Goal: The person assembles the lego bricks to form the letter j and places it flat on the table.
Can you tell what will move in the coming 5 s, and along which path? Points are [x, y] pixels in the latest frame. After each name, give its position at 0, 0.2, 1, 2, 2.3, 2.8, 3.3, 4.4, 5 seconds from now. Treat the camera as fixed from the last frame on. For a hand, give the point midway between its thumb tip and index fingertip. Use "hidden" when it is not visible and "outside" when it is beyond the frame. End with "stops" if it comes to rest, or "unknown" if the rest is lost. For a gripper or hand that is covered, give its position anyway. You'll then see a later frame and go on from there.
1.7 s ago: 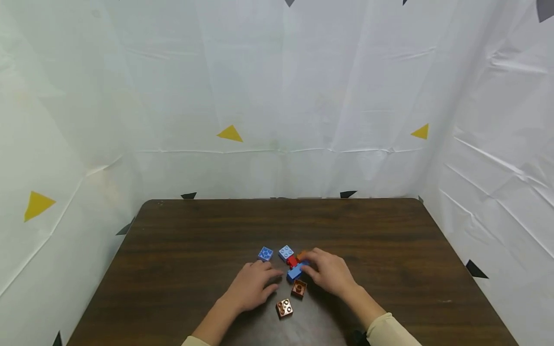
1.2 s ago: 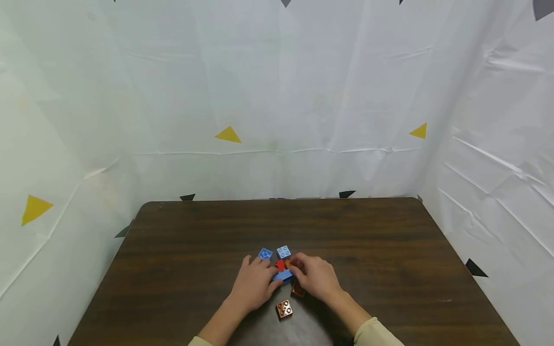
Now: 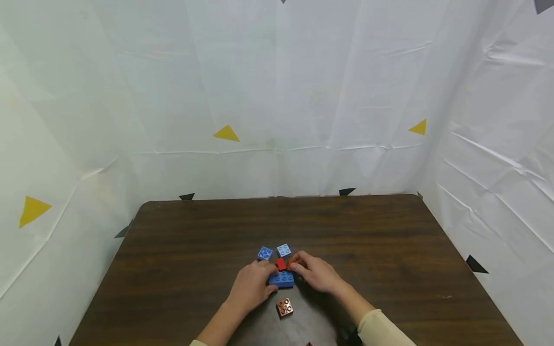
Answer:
brown square lego brick: [293, 262] [293, 264] [293, 276] stops
brown square lego brick: [285, 308] [285, 308] [285, 308] [285, 308] [285, 308] [285, 308] [285, 308] [256, 290] [265, 277]
blue square lego brick: hidden hidden hidden hidden hidden hidden [253, 273] [253, 273] [255, 261]
left hand: [280, 276] [280, 276] [280, 277] [280, 277] [280, 277] [280, 277] [282, 286] [262, 287] [271, 273]
right hand: [292, 260] [292, 261] [290, 271] [290, 272] [290, 272] [290, 272] [291, 272] [298, 343] [305, 299]

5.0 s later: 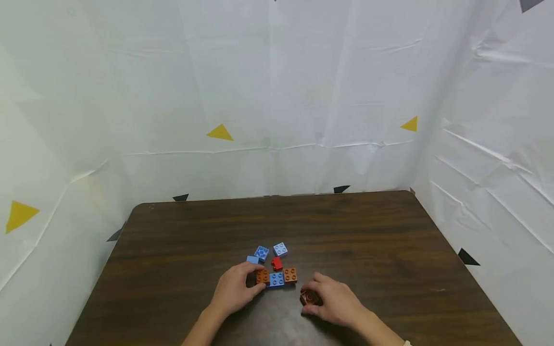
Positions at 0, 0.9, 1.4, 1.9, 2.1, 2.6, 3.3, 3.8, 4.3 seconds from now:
brown square lego brick: [309, 298] [309, 288] [308, 288] [308, 290] [309, 287] [309, 283] [295, 272] [290, 276] [290, 277]
left hand: [268, 272] [272, 274] [272, 274] [273, 274] [277, 271] [283, 279] stops
right hand: [302, 297] [302, 287] [301, 288] [306, 287] [307, 284] [307, 277] [294, 268] [287, 272] [288, 272]

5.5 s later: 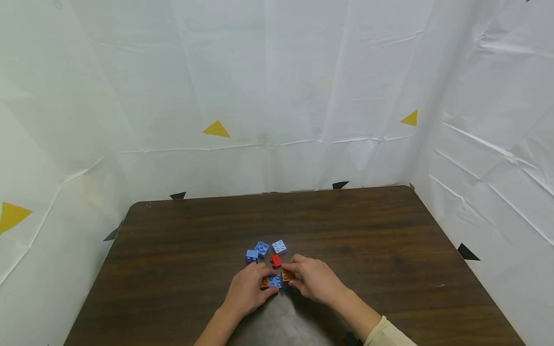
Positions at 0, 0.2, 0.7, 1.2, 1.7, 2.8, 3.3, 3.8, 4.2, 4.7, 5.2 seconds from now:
light blue square lego brick: [279, 247] [279, 247] [279, 247] [279, 247] [277, 247] [293, 256] [290, 272] stops
right hand: [287, 270] [287, 270] [286, 270] [292, 261] [283, 249] [294, 253] [291, 268] stops

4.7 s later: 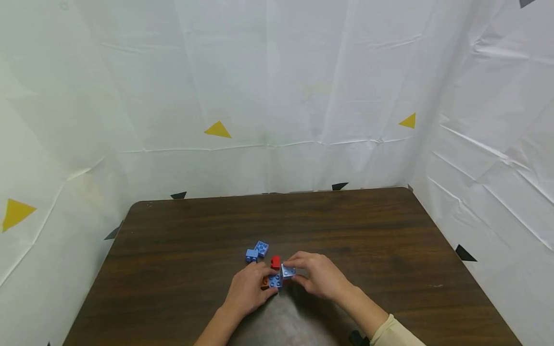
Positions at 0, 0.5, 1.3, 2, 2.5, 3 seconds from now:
right hand: [289, 267] [289, 268] [288, 268] [284, 249] [270, 241] [271, 244]

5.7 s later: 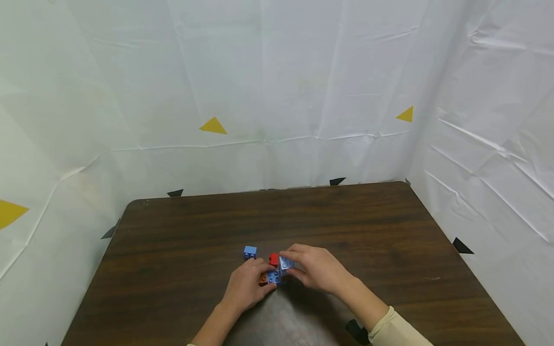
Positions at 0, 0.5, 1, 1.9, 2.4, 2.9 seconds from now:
right hand: [286, 259] [286, 259] [285, 260] [272, 252] [250, 243] [253, 249]

